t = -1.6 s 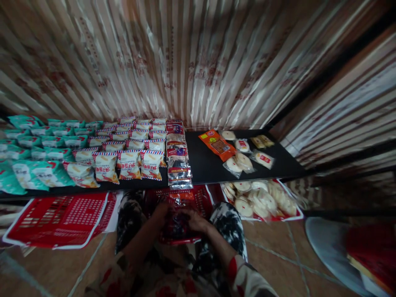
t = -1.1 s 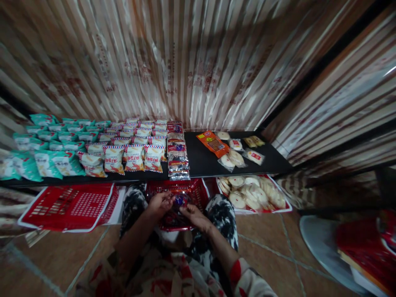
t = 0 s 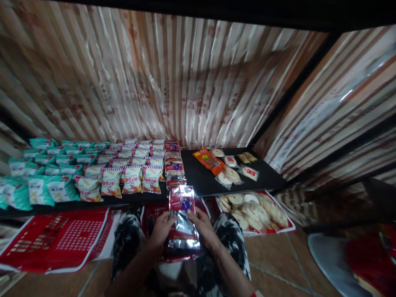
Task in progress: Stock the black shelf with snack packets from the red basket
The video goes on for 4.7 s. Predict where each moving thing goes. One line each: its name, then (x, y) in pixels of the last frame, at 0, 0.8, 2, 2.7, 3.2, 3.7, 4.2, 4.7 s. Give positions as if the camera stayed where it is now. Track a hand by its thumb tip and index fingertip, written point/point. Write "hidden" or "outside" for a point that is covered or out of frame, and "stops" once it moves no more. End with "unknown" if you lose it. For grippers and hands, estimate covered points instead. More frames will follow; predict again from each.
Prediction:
dark red and silver snack packet: (183, 216) (185, 188) (175, 142) (172, 140) (172, 140) (171, 141) stops
left hand: (179, 216)/(177, 217) (179, 188)/(178, 190) (180, 154)/(178, 146) (179, 151)/(176, 144) (177, 151)/(174, 144) (177, 152)/(175, 145) (180, 153)/(179, 146) (194, 189)/(197, 177)
right hand: (189, 211)/(186, 211) (188, 196)/(188, 191) (177, 145)/(178, 140) (175, 144)/(174, 141) (173, 145)/(173, 143) (175, 145)/(175, 146) (180, 144)/(179, 144) (198, 171)/(195, 167)

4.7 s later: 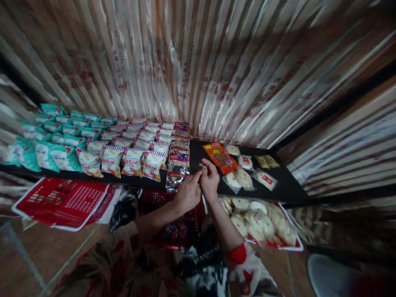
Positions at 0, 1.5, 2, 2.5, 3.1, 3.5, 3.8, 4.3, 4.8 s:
dark red and silver snack packet: hidden hidden (172, 222) (168, 221) (182, 208) (187, 202) (191, 191) (190, 152) (183, 132)

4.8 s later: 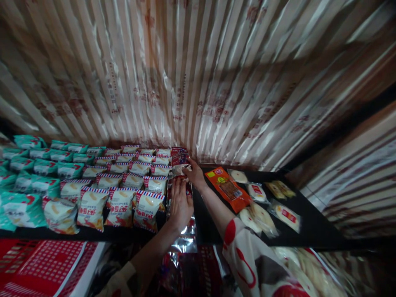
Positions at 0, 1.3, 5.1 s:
left hand: (186, 198)/(186, 181) (186, 190)/(185, 177) outside

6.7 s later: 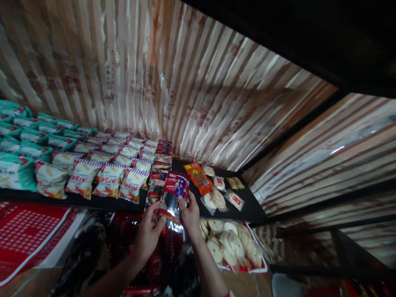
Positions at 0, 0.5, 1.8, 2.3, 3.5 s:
dark red and silver snack packet: (173, 197) (169, 175) (162, 166) stops
left hand: (162, 220)/(160, 208) (161, 195)/(165, 188) (158, 188)/(160, 177) (159, 189)/(162, 179) (160, 191)/(165, 185)
right hand: (180, 199)/(182, 193) (174, 171)/(178, 164) (167, 166)/(167, 162) (159, 162)/(161, 157) (161, 163)/(163, 158)

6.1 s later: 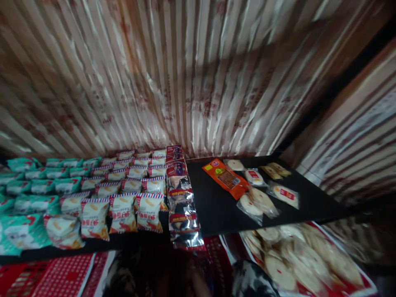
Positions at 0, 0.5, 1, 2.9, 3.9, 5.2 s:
dark red and silver snack packet: hidden (178, 288) outside (203, 296) (207, 257) (181, 196)
right hand: (179, 256)/(178, 257) outside outside (232, 286)/(230, 260) (215, 240)/(213, 225) (181, 190)/(188, 172)

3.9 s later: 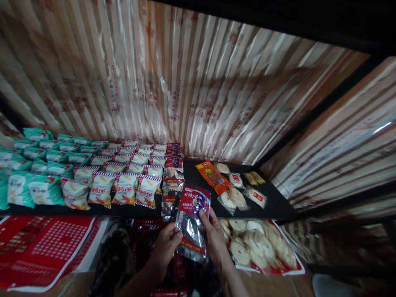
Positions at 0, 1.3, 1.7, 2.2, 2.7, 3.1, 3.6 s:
dark red and silver snack packet: (192, 223) (177, 183) (173, 183) stops
left hand: (187, 231)/(185, 230) (169, 211)/(171, 199) (168, 212)/(170, 200) (167, 213)/(170, 201) (168, 213)/(172, 204) (168, 216)/(172, 207) (167, 216)/(171, 207)
right hand: (200, 210)/(200, 204) (178, 178)/(185, 166) (176, 179)/(178, 170) (175, 180)/(178, 171) (176, 181)/(179, 172) (181, 183)/(182, 175) (178, 184)/(180, 175)

